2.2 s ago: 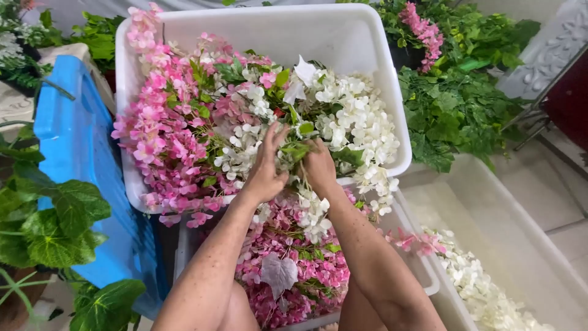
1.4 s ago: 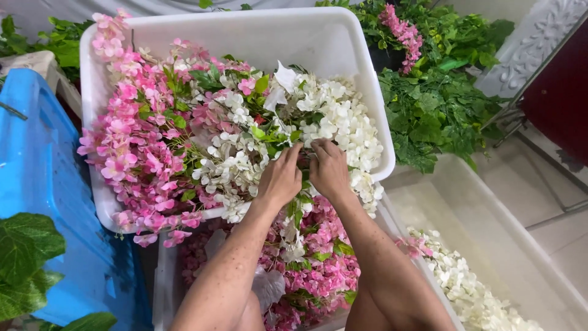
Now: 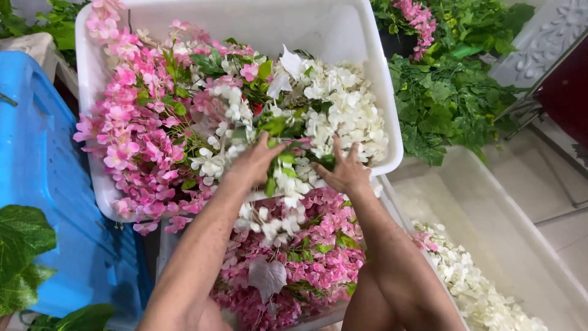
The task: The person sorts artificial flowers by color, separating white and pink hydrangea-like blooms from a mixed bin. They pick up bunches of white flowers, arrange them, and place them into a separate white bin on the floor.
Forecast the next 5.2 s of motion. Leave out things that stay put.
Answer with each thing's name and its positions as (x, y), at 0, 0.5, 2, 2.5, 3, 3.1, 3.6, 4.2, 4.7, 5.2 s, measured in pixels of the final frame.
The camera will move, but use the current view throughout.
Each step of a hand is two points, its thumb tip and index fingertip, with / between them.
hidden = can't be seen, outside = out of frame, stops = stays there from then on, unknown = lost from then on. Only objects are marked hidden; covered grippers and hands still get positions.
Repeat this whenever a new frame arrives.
white flower garland with green leaves: (276, 170) (284, 126) (275, 121) (276, 127) (265, 140) (265, 140) (266, 141) (267, 141) (270, 143) (267, 153)
left hand: (256, 186)/(285, 150) (272, 113)/(263, 90) (287, 154)/(280, 132) (292, 177)/(277, 145) (292, 184)/(286, 146) (290, 187)/(284, 151) (273, 173)/(267, 153) (258, 160)/(263, 154) (268, 146)/(270, 133) (261, 156)/(251, 142)
right hand: (310, 164)/(334, 138) (292, 162)/(301, 112) (294, 138)/(302, 141) (302, 170)/(302, 138) (294, 181)/(305, 146) (289, 182)/(297, 147) (297, 168)/(305, 143) (289, 162)/(294, 139) (284, 164)/(278, 157) (285, 178)/(276, 183)

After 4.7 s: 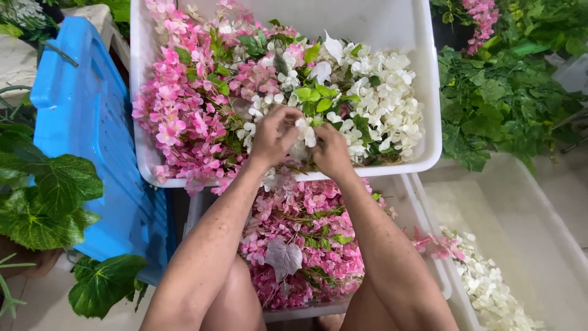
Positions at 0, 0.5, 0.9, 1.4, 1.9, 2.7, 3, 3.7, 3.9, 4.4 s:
white flower garland with green leaves: (301, 124) (298, 134) (294, 126) (301, 117) (302, 126) (298, 137) (303, 147) (311, 149) (310, 148) (299, 133)
left hand: (299, 126)/(303, 114) (291, 136)/(282, 122) (273, 108)/(276, 102) (313, 141)/(318, 124) (311, 156)/(316, 144) (301, 142)/(297, 146) (322, 164)/(322, 165) (317, 173)/(319, 165) (311, 169)/(313, 162) (284, 125)/(290, 124)
right hand: (313, 148)/(308, 140) (312, 161)/(302, 164) (317, 159)/(311, 150) (312, 143)/(316, 113) (331, 126)/(315, 125) (305, 165)/(293, 162) (328, 127)/(323, 144) (331, 118)/(325, 126) (333, 120)/(330, 137) (322, 132)/(324, 122)

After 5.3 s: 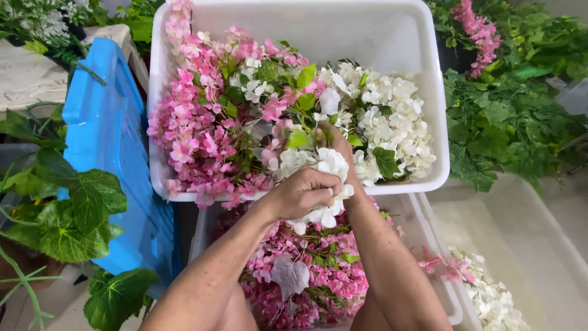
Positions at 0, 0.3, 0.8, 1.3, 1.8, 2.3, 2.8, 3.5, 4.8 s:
white flower garland with green leaves: (314, 165) (308, 168) (302, 146) (309, 138) (313, 155) (271, 127) (270, 115) (242, 131) (274, 129)
left hand: (333, 196)/(330, 207) (322, 212)/(315, 225) (295, 177)/(298, 154) (307, 175)/(274, 116) (286, 184)/(301, 157) (275, 144)/(282, 136) (264, 130)/(272, 120) (341, 136)/(325, 103) (365, 173)/(368, 135)
right hand: (314, 129)/(316, 123) (301, 145)/(313, 139) (326, 137)/(326, 156) (364, 125)/(353, 141) (352, 122)/(341, 128) (310, 161)/(302, 149) (304, 178)/(295, 148) (363, 148)/(370, 130) (364, 155)/(370, 134)

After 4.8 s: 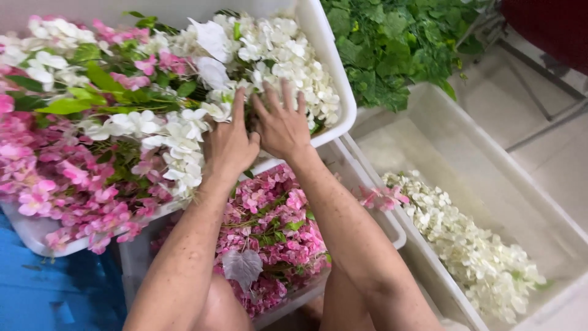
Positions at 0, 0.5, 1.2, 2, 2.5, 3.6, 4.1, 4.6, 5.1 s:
white flower garland with green leaves: (156, 124) (156, 124) (156, 124) (156, 124) (138, 113) (143, 109) (101, 133) stops
white flower sprig: hidden (264, 68) (264, 68) (264, 68) (264, 68) (276, 78) (262, 67) (245, 75) (226, 78)
left hand: (254, 142)/(243, 97) (263, 155)/(252, 114) (244, 161)/(229, 116) (191, 146)/(181, 91) (223, 142)/(218, 106) (255, 140)/(235, 114) (256, 115)/(257, 80) (233, 108)/(225, 105) (209, 128)/(214, 125)
right hand: (253, 120)/(251, 93) (262, 111)/(261, 83) (248, 106)/(245, 92) (220, 125)/(216, 106) (231, 118)/(229, 114) (286, 113)/(291, 104) (266, 115)/(269, 110) (235, 138)/(240, 136) (244, 117)/(240, 102)

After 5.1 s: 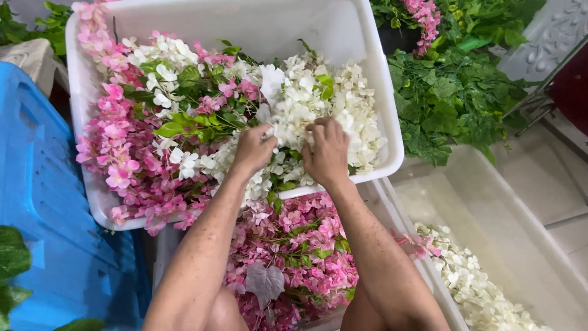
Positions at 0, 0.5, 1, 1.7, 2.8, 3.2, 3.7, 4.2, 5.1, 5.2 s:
white flower sprig: (301, 109) (298, 112) (275, 103) (277, 124) (246, 141) (250, 143) (233, 125) (255, 121) (264, 93) (260, 108)
left hand: (277, 147)/(280, 145) (292, 170)/(281, 169) (262, 122)/(279, 135) (279, 145)/(277, 141) (244, 152)/(239, 120) (235, 157)/(234, 121) (241, 131)/(226, 113) (248, 127)/(244, 126) (267, 145)/(279, 152) (282, 176)/(287, 169)
right hand: (306, 143)/(308, 130) (300, 153)/(288, 127) (279, 152)/(263, 145) (291, 150)/(292, 127) (278, 168)/(270, 167) (274, 172)/(272, 140) (283, 156)/(283, 152) (292, 133)/(290, 141) (323, 106)/(317, 107) (318, 104)/(312, 105)

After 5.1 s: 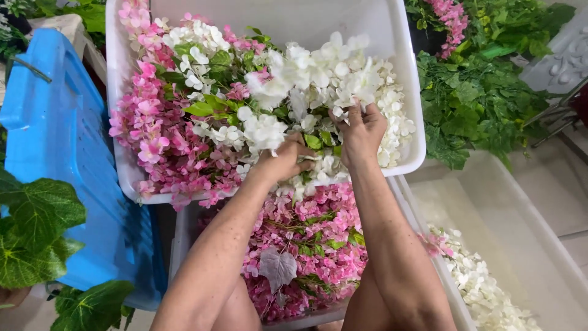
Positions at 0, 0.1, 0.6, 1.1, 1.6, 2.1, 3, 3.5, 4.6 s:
white flower sprig: (303, 81) (298, 95) (280, 127) (290, 142) (240, 124) (235, 127) (236, 107) (225, 115) (203, 113)
left hand: (297, 134)/(305, 142) (307, 166)/(312, 160) (312, 132)/(306, 127) (311, 112)/(311, 120) (310, 112)/(312, 125) (300, 103)/(305, 119) (313, 83)/(316, 105) (299, 86)/(314, 102) (266, 73)/(289, 79)
right hand: (357, 99)/(350, 99) (353, 96)/(346, 97) (330, 112)/(325, 120) (319, 116)/(327, 96) (315, 128)/(308, 118) (310, 131)/(308, 116) (311, 132)/(313, 122) (311, 134)/(313, 133) (337, 120)/(328, 126)

